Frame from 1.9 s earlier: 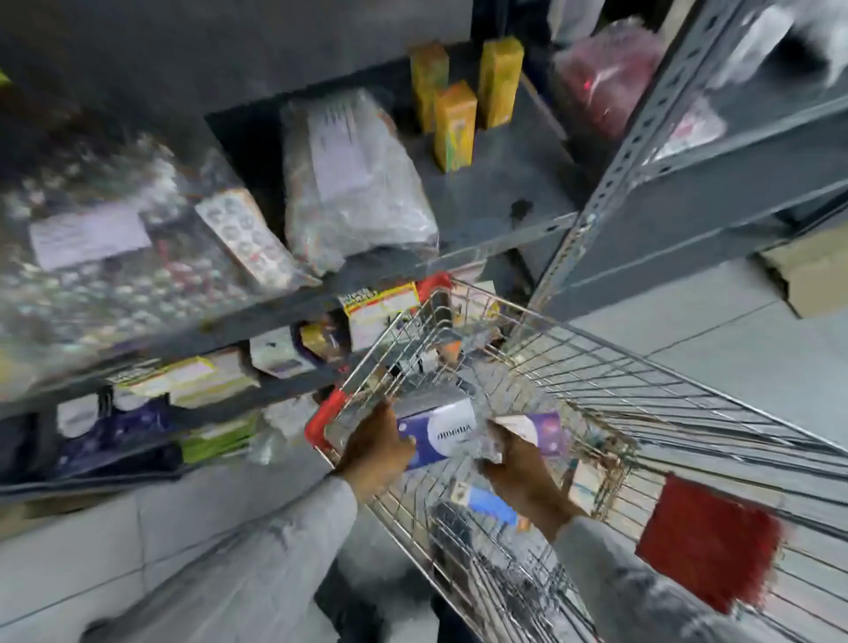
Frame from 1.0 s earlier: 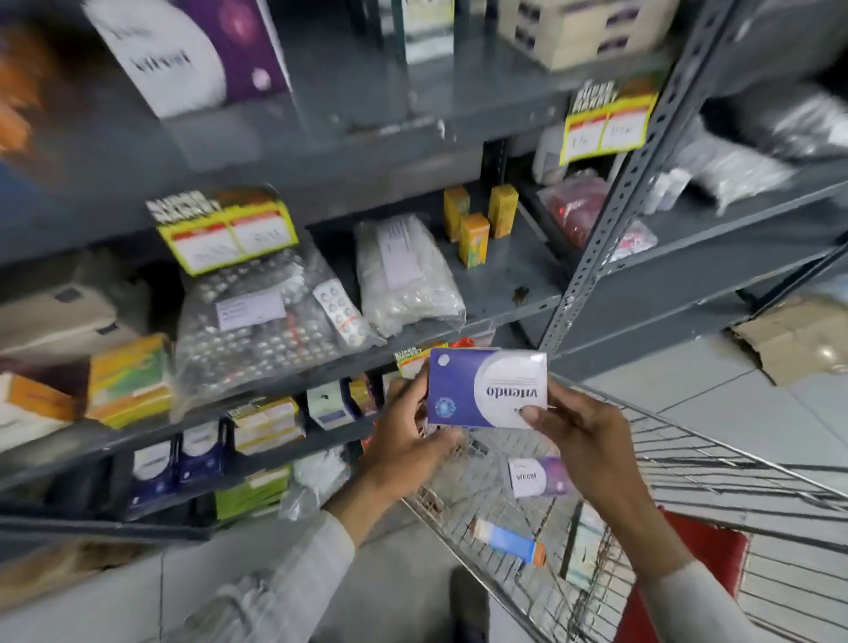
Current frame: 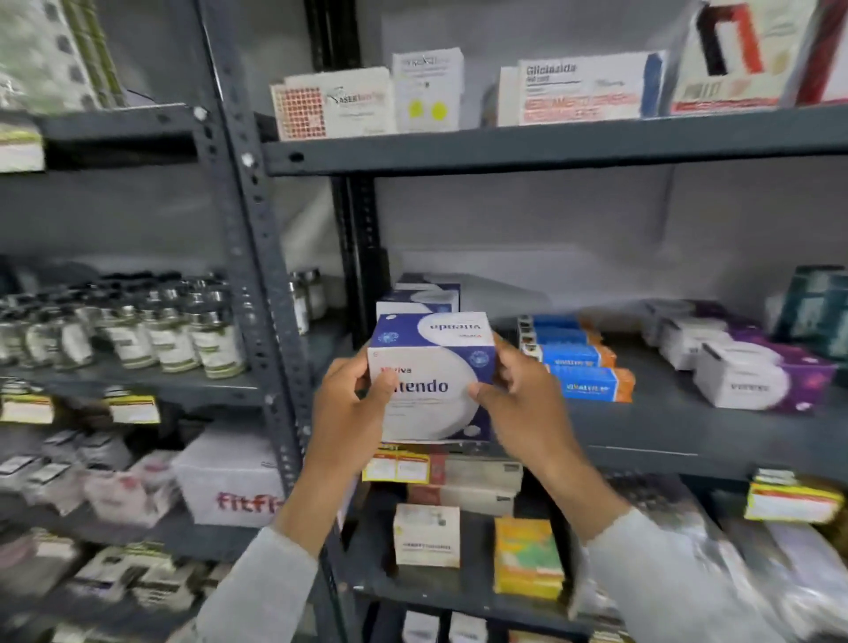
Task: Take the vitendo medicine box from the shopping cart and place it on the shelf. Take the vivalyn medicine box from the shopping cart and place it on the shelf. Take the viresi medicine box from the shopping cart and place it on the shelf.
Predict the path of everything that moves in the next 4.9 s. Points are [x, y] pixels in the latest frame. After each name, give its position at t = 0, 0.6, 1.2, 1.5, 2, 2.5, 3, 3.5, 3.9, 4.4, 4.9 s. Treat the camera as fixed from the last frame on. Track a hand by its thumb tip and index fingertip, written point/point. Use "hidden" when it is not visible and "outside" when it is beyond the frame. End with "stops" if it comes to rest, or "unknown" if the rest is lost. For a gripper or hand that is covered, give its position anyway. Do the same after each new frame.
blue and white Vitendo box: [432, 378] [404, 365] hidden hidden hidden hidden [388, 360] stops
blue and orange Vivalyn box: outside outside outside outside outside outside outside [603, 408] [583, 413] stops
left hand: [394, 369]/[399, 349] [374, 369]/[367, 336] outside outside outside outside [771, 529]/[743, 469] [530, 424]/[504, 415] [532, 419]/[509, 401] outside outside
right hand: [472, 391]/[468, 344] [434, 365]/[445, 326] outside outside outside outside outside [647, 414]/[626, 382] [634, 424]/[616, 385] outside outside

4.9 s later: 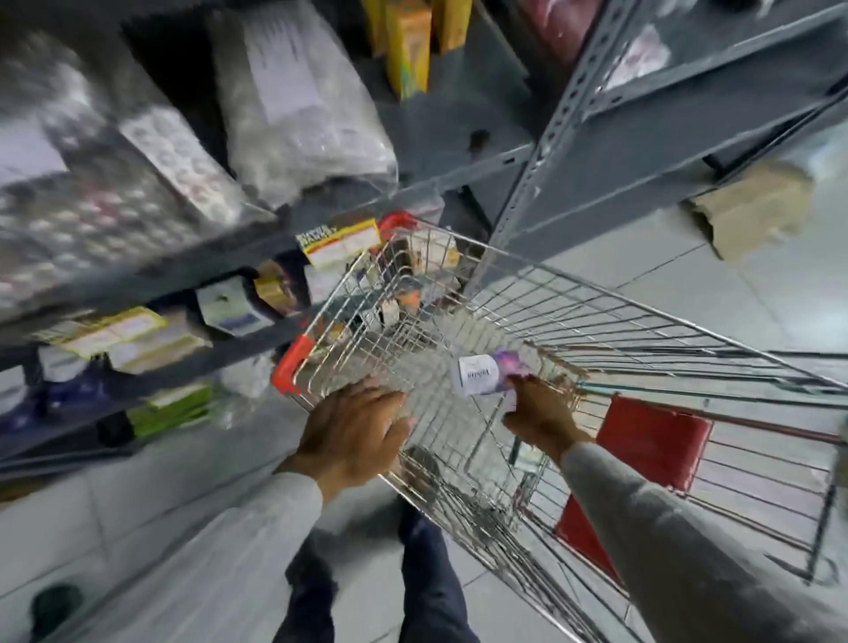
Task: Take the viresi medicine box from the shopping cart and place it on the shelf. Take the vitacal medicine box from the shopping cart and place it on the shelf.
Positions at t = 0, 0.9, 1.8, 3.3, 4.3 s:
purple and white Viresi box: [490, 373] [488, 327] outside hidden hidden
teal and white Vitacal box: [527, 455] [527, 455] hidden [534, 437] [497, 390]
left hand: [409, 416]/[403, 396] [379, 376]/[394, 352] unknown
right hand: [515, 420]/[504, 384] [493, 386]/[511, 300] unknown

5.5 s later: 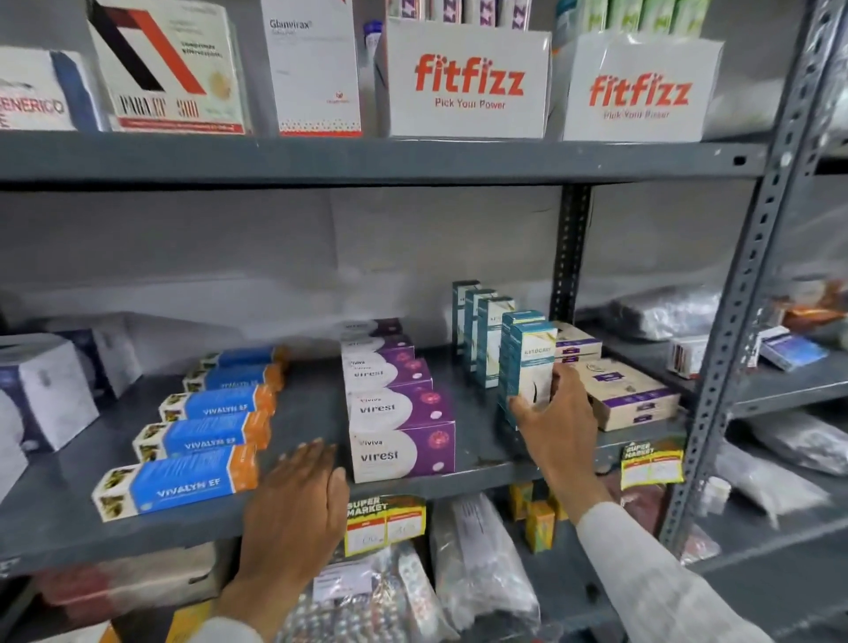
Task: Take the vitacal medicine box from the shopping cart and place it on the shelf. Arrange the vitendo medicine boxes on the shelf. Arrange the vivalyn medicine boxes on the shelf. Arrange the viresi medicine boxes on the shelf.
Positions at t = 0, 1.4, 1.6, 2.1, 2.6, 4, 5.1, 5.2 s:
blue and white Vitendo box: [8, 451] outside outside outside outside outside stops
left hand: [335, 473]/[328, 463] outside outside outside outside [73, 504]/[94, 473] [78, 495]/[98, 473] [81, 494]/[99, 473]
right hand: [512, 398]/[547, 371] outside outside outside outside [206, 490]/[217, 453] [330, 461]/[447, 398] [323, 461]/[446, 401]

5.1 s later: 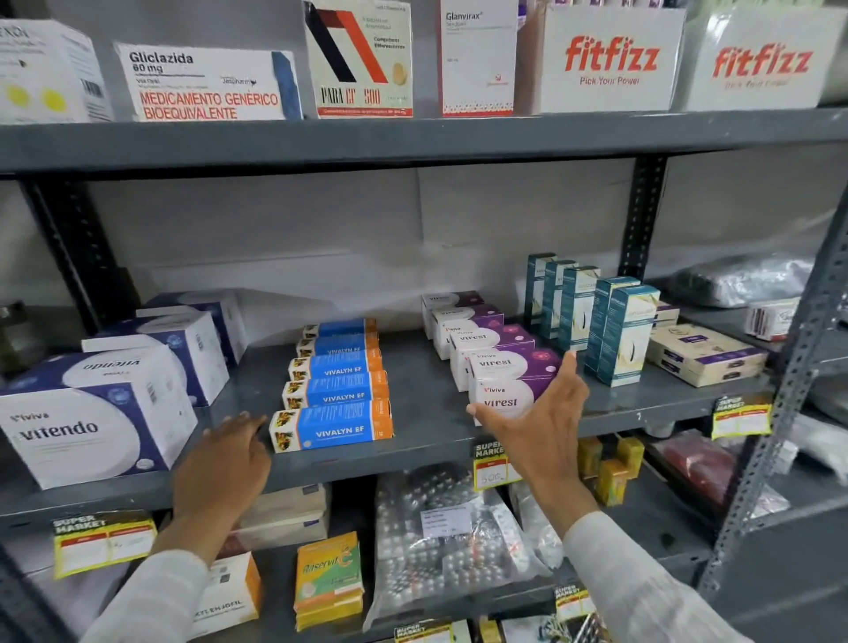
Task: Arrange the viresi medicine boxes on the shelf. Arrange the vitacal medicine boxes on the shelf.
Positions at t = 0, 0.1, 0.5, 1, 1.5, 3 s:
left hand: [254, 436]/[260, 420] [257, 435]/[261, 420] [258, 434]/[258, 421] [253, 433]/[256, 415] [443, 401]/[431, 363] [475, 435]/[438, 415]
right hand: [470, 407]/[571, 352] [464, 406]/[570, 354] [469, 417]/[542, 363] [466, 416]/[543, 361] [623, 365]/[662, 328] [626, 372]/[660, 349]

